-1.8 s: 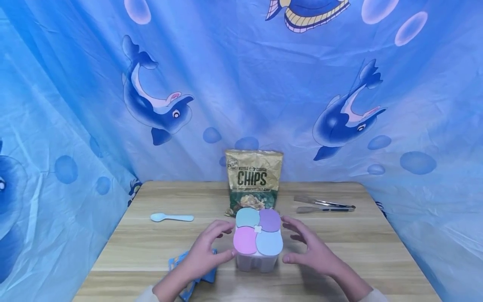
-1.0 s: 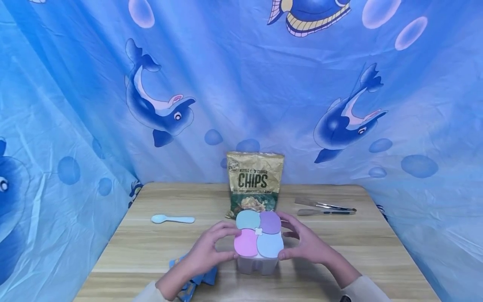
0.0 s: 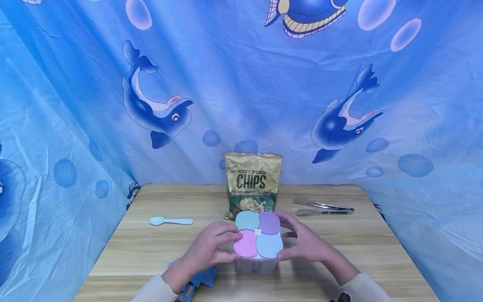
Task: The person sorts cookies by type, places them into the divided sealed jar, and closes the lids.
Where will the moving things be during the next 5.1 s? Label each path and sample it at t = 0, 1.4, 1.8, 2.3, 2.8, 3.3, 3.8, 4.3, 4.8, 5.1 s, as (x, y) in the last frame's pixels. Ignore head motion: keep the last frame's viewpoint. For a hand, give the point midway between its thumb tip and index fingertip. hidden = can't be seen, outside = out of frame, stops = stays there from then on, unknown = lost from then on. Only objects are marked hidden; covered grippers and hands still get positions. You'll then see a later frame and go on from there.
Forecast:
left hand: (238, 249) (239, 229) (235, 237) (238, 244) (242, 251) (232, 244) (232, 269) (225, 247) (226, 220) (228, 220)
right hand: (272, 235) (272, 235) (272, 235) (272, 234) (271, 235) (273, 227) (277, 222) (282, 228) (282, 252) (281, 253)

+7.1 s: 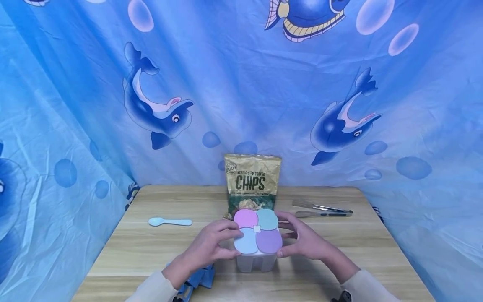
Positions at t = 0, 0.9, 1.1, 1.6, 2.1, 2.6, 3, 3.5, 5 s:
left hand: (238, 248) (240, 233) (240, 228) (244, 222) (244, 222) (244, 222) (242, 222) (216, 230) (172, 267)
right hand: (272, 233) (272, 235) (273, 235) (273, 234) (271, 230) (260, 237) stops

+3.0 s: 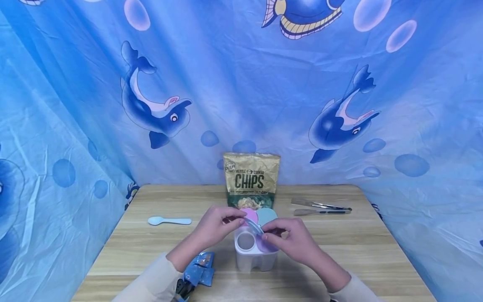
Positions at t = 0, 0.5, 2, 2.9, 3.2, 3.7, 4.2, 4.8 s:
blue cookie packet: hidden (179, 266) (179, 265) (177, 261) (180, 250) (212, 240) (238, 236) (247, 239)
left hand: (241, 221) (215, 229) (172, 266) (169, 261) (173, 250) (203, 236) (230, 231) (242, 236)

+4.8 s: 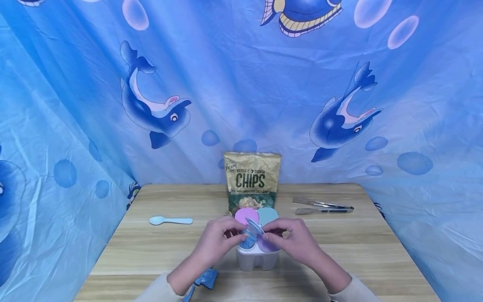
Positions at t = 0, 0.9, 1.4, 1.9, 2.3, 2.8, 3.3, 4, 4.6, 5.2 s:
blue cookie packet: (204, 258) (204, 258) (204, 258) (204, 258) (204, 258) (204, 258) (204, 258) (200, 251) (204, 241) (223, 229)
left hand: (243, 236) (246, 245) (245, 241) (215, 234) (198, 244) (196, 252) (195, 255) (193, 247) (198, 239) (215, 227)

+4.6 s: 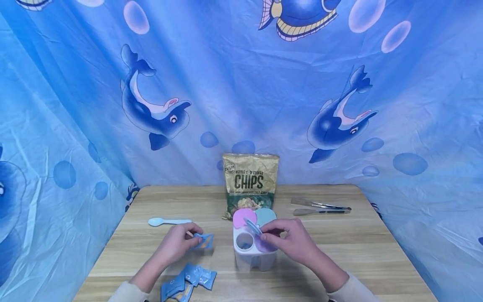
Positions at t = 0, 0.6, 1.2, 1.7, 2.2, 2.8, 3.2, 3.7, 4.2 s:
blue cookie packet: (203, 241) (222, 229) (243, 235) (246, 239) (245, 242) (246, 244) hidden hidden hidden
left hand: (197, 239) (214, 227) (233, 233) (240, 238) (240, 240) (243, 243) (244, 245) (236, 243) (194, 250)

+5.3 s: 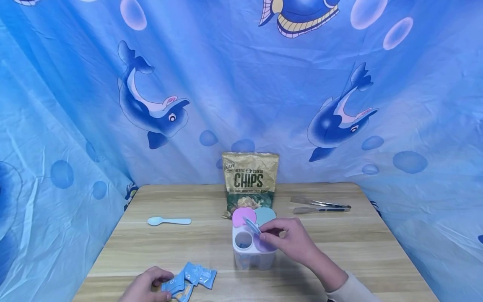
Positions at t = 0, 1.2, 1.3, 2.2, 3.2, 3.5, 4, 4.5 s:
blue cookie packet: (173, 284) (170, 270) (172, 266) (225, 233) (245, 240) (247, 243) hidden hidden
left hand: (167, 289) (161, 270) (162, 264) (213, 229) (238, 240) (245, 243) (237, 240) (200, 248)

